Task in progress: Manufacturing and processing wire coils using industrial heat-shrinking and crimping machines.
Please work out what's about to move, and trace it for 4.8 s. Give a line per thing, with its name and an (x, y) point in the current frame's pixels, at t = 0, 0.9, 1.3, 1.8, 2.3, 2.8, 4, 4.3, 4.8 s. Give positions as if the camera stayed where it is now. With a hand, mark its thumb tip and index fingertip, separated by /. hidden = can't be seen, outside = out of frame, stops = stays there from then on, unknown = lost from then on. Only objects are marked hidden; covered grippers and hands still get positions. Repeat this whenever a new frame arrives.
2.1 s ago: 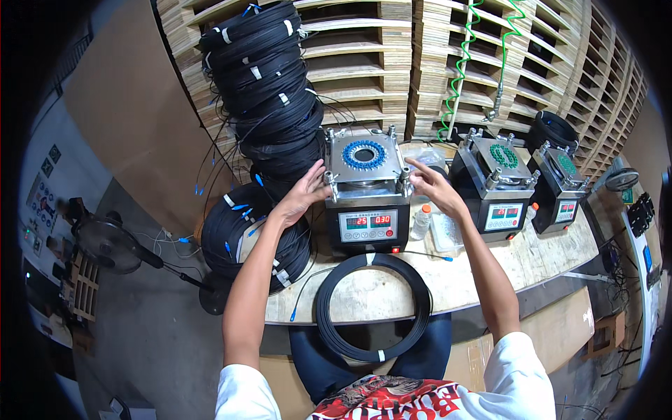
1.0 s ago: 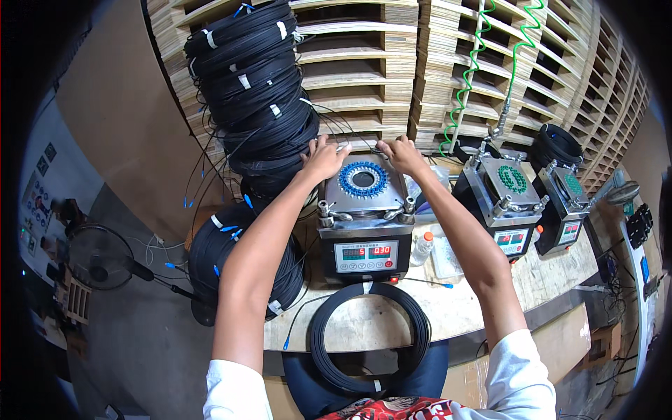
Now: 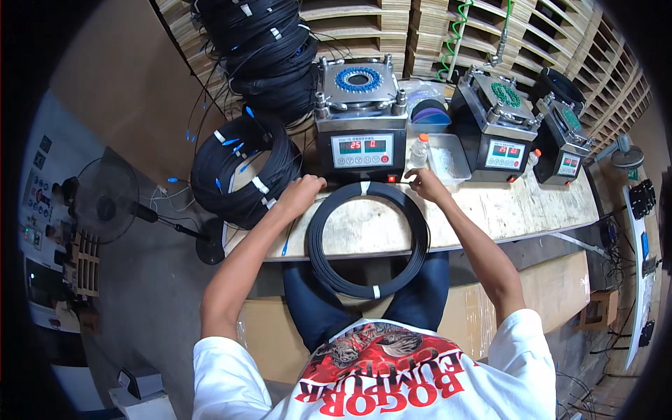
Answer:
left hand: (317, 189)/(322, 186) (306, 194)/(316, 191) (342, 196)/(344, 190) (309, 198)/(315, 188) (312, 212)/(321, 207) (347, 202)/(344, 202) (396, 200)/(401, 189) (396, 198)/(398, 199) (384, 197)/(385, 198)
right hand: (413, 184)/(407, 176) (424, 198)/(415, 195) (406, 191)/(404, 185) (404, 202)/(402, 196) (408, 203)/(404, 199) (394, 206)/(392, 201) (399, 193)/(394, 192) (401, 192)/(397, 194) (431, 172)/(429, 162)

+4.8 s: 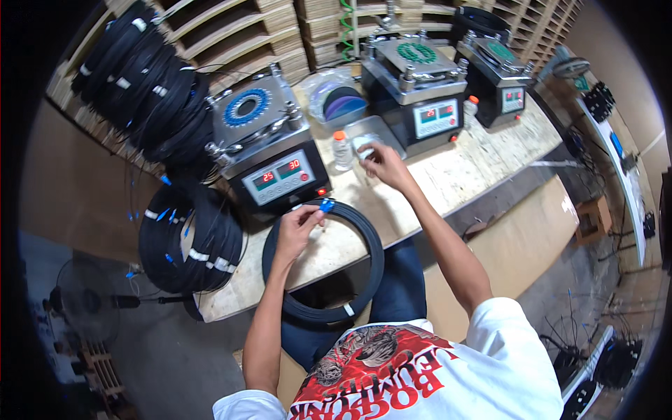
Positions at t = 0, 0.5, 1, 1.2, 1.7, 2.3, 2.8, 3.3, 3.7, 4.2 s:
right hand: (364, 164)/(360, 154) (376, 168)/(377, 160) (379, 155)/(377, 152) (376, 156)/(376, 152) (371, 150)/(368, 148) (331, 191)/(328, 189) (332, 194)/(328, 191) (332, 197)/(328, 193) (335, 199)/(330, 195) (378, 155)/(372, 152)

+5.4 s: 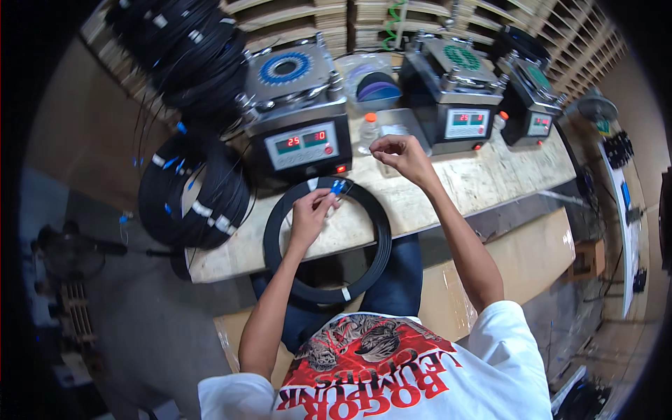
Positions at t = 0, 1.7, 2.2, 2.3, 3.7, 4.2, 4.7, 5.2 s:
black cable coil with blue connectors: (328, 241) (323, 241) (324, 241) (324, 241) (327, 239) (327, 235) (301, 253) (157, 231)
left hand: (331, 196)/(333, 194) (330, 186)/(336, 185) (330, 186)/(335, 187) (330, 187)/(335, 187) (280, 239)/(261, 214) (281, 243)/(264, 214) (252, 304)/(252, 284) (115, 295)/(106, 275)
right hand: (375, 157)/(371, 151) (337, 177)/(332, 165) (338, 178)/(333, 167) (337, 178)/(332, 169) (363, 202)/(368, 173) (367, 207)/(372, 188) (376, 236)/(366, 218) (257, 168)/(208, 160)

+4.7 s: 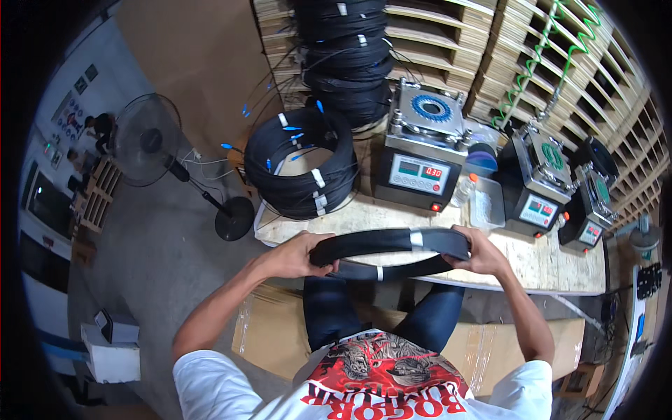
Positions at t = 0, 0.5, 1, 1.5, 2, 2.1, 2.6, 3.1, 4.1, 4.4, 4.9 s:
black cable coil with blue connectors: (390, 253) (296, 165) (289, 127) (297, 142) (294, 143) (293, 142) (295, 141) (300, 142) (314, 145) stops
left hand: (328, 274)/(338, 258) (206, 192)/(219, 168) (233, 159)/(245, 152) (246, 174)/(263, 162) (241, 179)/(258, 168) (240, 182)/(262, 167) (260, 140)/(252, 127) (258, 149)/(247, 141) (401, 119)/(406, 110) (542, 198)/(544, 192) (570, 211)/(569, 212)
right hand: (453, 265)/(451, 248) (407, 169)/(375, 141) (351, 126)/(335, 124) (357, 141)/(340, 145) (355, 140)/(340, 142) (356, 140)/(340, 142) (346, 123)/(351, 98) (339, 131)/(351, 112) (435, 120)/(430, 112) (559, 184)/(552, 178) (598, 224)/(593, 222)

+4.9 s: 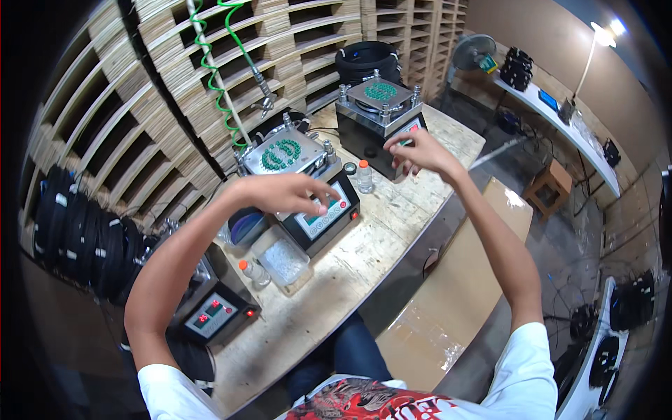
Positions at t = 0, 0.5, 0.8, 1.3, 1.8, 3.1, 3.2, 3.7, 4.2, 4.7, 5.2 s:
black cable coil with blue connectors: (368, 56) (368, 56) (368, 56) (362, 62) (350, 41) (386, 90) (389, 109) (383, 129) (386, 132) (394, 125) (406, 119)
left hand: (327, 211)/(338, 197) (328, 81)/(331, 75) (368, 67)/(366, 61) (385, 74)/(378, 67) (359, 26)/(349, 22) (409, 42)/(384, 38) (401, 60)/(376, 58) (378, 88)/(362, 96) (376, 91)/(360, 94) (377, 141)/(371, 135) (415, 127)/(411, 128)
right hand: (392, 148)/(387, 150) (428, 87)/(425, 90) (417, 77)/(413, 79) (425, 87)/(420, 89) (400, 58)/(394, 58) (432, 51)/(420, 52) (425, 66)/(418, 69) (407, 90)/(407, 97) (411, 97)/(408, 100) (440, 115)/(433, 114) (443, 137)/(434, 132)

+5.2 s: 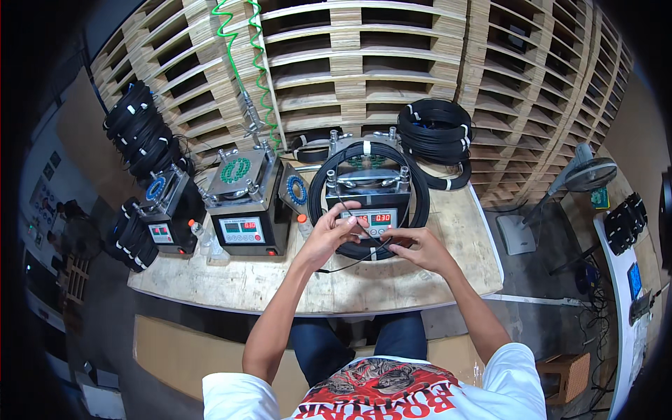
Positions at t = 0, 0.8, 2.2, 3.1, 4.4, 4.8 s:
left hand: (350, 217)/(351, 215) (325, 213)/(322, 197) (356, 177)/(367, 181) (386, 215)/(386, 211) (380, 200)/(381, 197) (380, 208)/(378, 203)
right hand: (391, 250)/(384, 236) (395, 251)/(389, 249) (375, 220)/(367, 222) (386, 202)/(375, 201) (382, 214)/(374, 223) (380, 220)/(373, 228)

